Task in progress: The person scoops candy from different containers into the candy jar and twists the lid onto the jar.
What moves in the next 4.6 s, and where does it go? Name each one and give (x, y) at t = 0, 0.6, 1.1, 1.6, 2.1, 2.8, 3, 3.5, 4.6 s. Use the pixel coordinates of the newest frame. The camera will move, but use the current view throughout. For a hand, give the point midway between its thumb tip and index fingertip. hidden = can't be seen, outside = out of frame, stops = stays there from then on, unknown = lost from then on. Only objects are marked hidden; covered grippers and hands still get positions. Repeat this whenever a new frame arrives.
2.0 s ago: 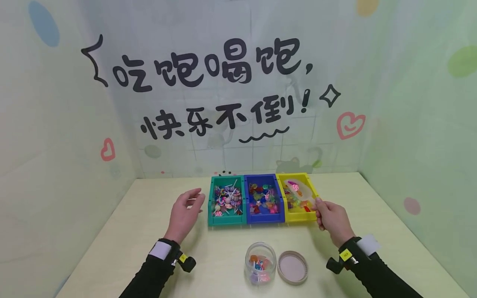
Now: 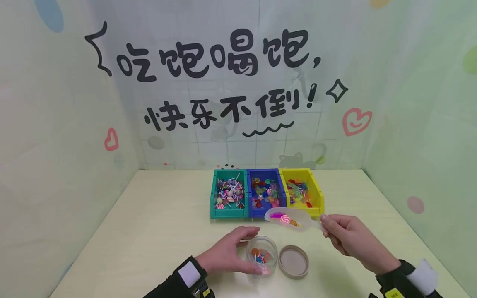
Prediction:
translucent plastic scoop: (293, 219) (291, 240) (293, 242) (294, 240) (304, 224) (329, 226) (332, 229) (336, 239) (336, 241)
scoopful of colorful candies: (285, 219) (281, 241) (266, 251) hidden hidden hidden hidden hidden hidden
right hand: (315, 224) (312, 235) (311, 236) (315, 237) (323, 233) (342, 239) (345, 242) stops

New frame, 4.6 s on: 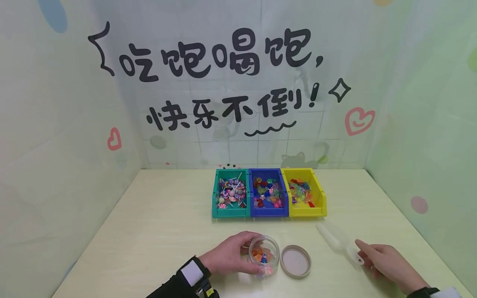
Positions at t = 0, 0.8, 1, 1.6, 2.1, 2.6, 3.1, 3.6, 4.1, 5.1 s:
round pale pink jar lid: (296, 261) (296, 261) (296, 261) (296, 261) (296, 261) (297, 260) (304, 247) (302, 242) (288, 234) (263, 250)
right hand: (349, 246) (339, 218) (316, 224) (289, 247) (288, 254) (288, 255) (295, 238) (293, 234) (280, 227) (251, 253)

